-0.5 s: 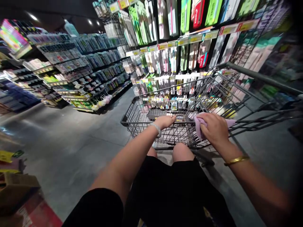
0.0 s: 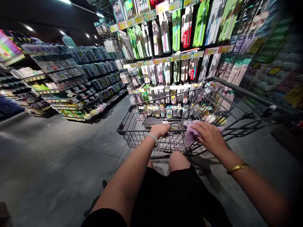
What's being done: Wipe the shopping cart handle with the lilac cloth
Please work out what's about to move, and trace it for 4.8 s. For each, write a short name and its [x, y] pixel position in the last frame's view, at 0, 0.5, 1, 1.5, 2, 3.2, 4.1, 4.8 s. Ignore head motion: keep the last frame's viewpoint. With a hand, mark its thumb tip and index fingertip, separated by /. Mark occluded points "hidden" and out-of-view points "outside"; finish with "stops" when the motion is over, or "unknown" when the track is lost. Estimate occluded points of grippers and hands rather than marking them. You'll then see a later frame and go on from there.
lilac cloth: [191, 134] [180, 134] [161, 133] [178, 133] [176, 135] [184, 139] [175, 136] [174, 136]
black wire shopping cart: [178, 121] [170, 122] [164, 121] [164, 122] hidden [163, 124] [164, 124] [166, 123]
left hand: [171, 124]/[166, 136] [163, 123]/[159, 134] [155, 122]/[151, 133] [153, 121]/[149, 133] unknown
right hand: [196, 135]/[189, 126] [187, 133]/[180, 127] [166, 130]/[162, 127] [184, 130]/[181, 126] [180, 131]/[176, 127] [189, 132]/[184, 129] [179, 134]/[176, 128] [182, 136]/[175, 129]

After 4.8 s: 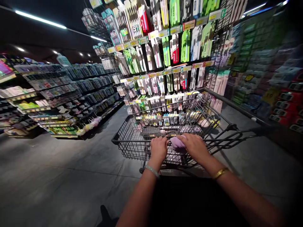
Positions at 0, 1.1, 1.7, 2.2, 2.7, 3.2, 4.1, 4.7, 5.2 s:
lilac cloth: [177, 143] [171, 146] [162, 143] [172, 146] [176, 145] [169, 144] [158, 147] [149, 146] [145, 147]
black wire shopping cart: [168, 131] [175, 131] [174, 131] [174, 130] [174, 130] [174, 130] [175, 130] [174, 130] [170, 133]
left hand: [169, 140]/[167, 143] [163, 141]/[160, 144] [162, 141]/[160, 132] [172, 146]/[170, 132] [172, 146]/[172, 143] [166, 146]/[169, 138] [159, 146]/[161, 141] [150, 141]/[150, 140] [146, 141]/[146, 141]
right hand: [185, 142]/[177, 136] [176, 144]/[173, 137] [166, 144]/[164, 139] [174, 151]/[170, 140] [179, 149]/[178, 143] unknown

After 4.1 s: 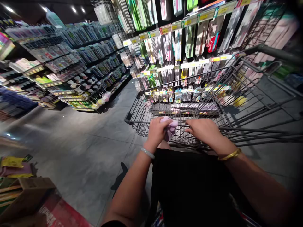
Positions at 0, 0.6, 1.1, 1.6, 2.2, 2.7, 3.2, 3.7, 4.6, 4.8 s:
lilac cloth: [170, 127] [159, 126] [155, 126] [145, 124] [142, 120] [143, 120] [141, 123] [145, 125] [165, 134] [175, 133]
black wire shopping cart: [192, 108] [191, 109] [185, 112] [181, 116] [180, 117] [181, 113] [182, 112] [181, 112] [188, 110] [189, 110]
left hand: [170, 126]/[174, 121] [160, 121]/[161, 119] [156, 120]/[156, 119] [144, 121]/[146, 118] [142, 123]/[144, 118] [146, 123]/[148, 119] [147, 128]/[141, 123] [154, 130]/[145, 125] [161, 135]/[158, 132] [175, 137]/[171, 131]
right hand: [186, 130]/[191, 127] [177, 129]/[183, 128] [167, 128]/[174, 128] [167, 128]/[175, 127] [168, 128]/[175, 128] [168, 128]/[174, 128] [167, 128]/[174, 127] [167, 127]/[173, 126] [169, 128]/[174, 125] [183, 130]/[186, 126]

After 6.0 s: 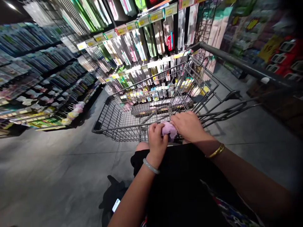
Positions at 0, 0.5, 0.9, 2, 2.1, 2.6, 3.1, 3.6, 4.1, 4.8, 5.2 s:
lilac cloth: [169, 129] [177, 129] [187, 127] [208, 128] [215, 125] [245, 110] [215, 120] [251, 111] [221, 129] [191, 135] [169, 135]
black wire shopping cart: [163, 105] [164, 107] [165, 106] [162, 103] [160, 104] [157, 103] [149, 106] [145, 105] [138, 105] [135, 116] [121, 121]
left hand: [164, 135]/[166, 126] [171, 133]/[173, 124] [179, 131]/[183, 122] [211, 108]/[208, 106] [213, 110]/[205, 110] [202, 111]/[189, 116] [178, 118]/[170, 124] [194, 119]/[195, 116] [184, 127]/[189, 130] [171, 151]/[172, 157] [144, 169]/[148, 176]
right hand: [171, 123]/[173, 121] [188, 121]/[184, 115] [193, 122]/[185, 113] [212, 127]/[205, 123] [215, 126]/[209, 122] [232, 118]/[228, 110] [218, 124]/[211, 115] [238, 127]/[225, 115] [228, 126]/[210, 126] [196, 129]/[182, 130] [174, 135]/[160, 137]

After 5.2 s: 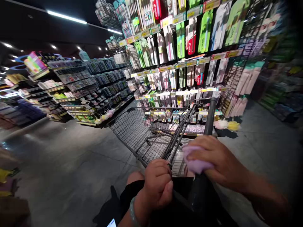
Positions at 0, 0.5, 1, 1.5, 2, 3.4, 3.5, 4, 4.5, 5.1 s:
lilac cloth: [196, 160] [168, 149] [133, 182] [142, 168] [139, 142] [172, 120] [177, 116] [181, 126] [157, 159] [164, 155]
black wire shopping cart: [159, 136] [144, 136] [132, 146] [128, 148] [129, 148] [129, 147] [129, 146] [133, 145] [133, 145] [130, 145]
left hand: [172, 181]/[172, 190] [131, 173]/[134, 187] [134, 190]/[134, 197] [126, 188]/[128, 196] [124, 187]/[128, 193] [118, 189]/[124, 193] [117, 189]/[123, 193] [119, 187]/[123, 193] [119, 187]/[125, 191] [119, 187]/[124, 191]
right hand: [201, 161]/[188, 159] [166, 159]/[158, 156] [140, 180]/[131, 171] [136, 164]/[132, 166] [139, 146]/[138, 149] [177, 119]/[173, 121] [181, 119]/[175, 118] [180, 132]/[173, 126] [162, 164]/[153, 157] [164, 160]/[157, 155]

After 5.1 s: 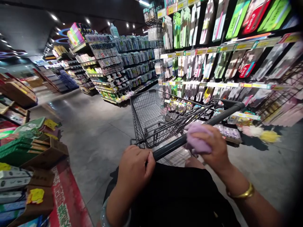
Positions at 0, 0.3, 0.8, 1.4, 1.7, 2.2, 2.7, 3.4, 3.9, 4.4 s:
lilac cloth: [197, 139] [179, 147] [185, 132] [193, 126] [172, 136] [174, 134] [187, 139] [190, 142] [170, 136] [163, 129]
black wire shopping cart: [162, 121] [161, 120] [158, 120] [151, 119] [148, 118] [147, 119] [137, 121] [131, 123] [132, 121] [129, 120]
left hand: [150, 154]/[153, 158] [147, 151]/[150, 156] [134, 148]/[137, 154] [112, 147]/[113, 154] [144, 138]/[146, 134] [142, 136]/[138, 143] [120, 140]/[120, 145] [158, 140]/[155, 147] [141, 145]/[142, 151] [160, 151]/[156, 159]
right hand: [196, 144]/[190, 136] [187, 149]/[177, 142] [193, 137]/[182, 128] [197, 131]/[187, 122] [179, 141]/[170, 132] [183, 140]/[174, 130] [189, 146]/[179, 136] [186, 135]/[181, 135] [170, 138]/[162, 135] [160, 125]/[155, 127]

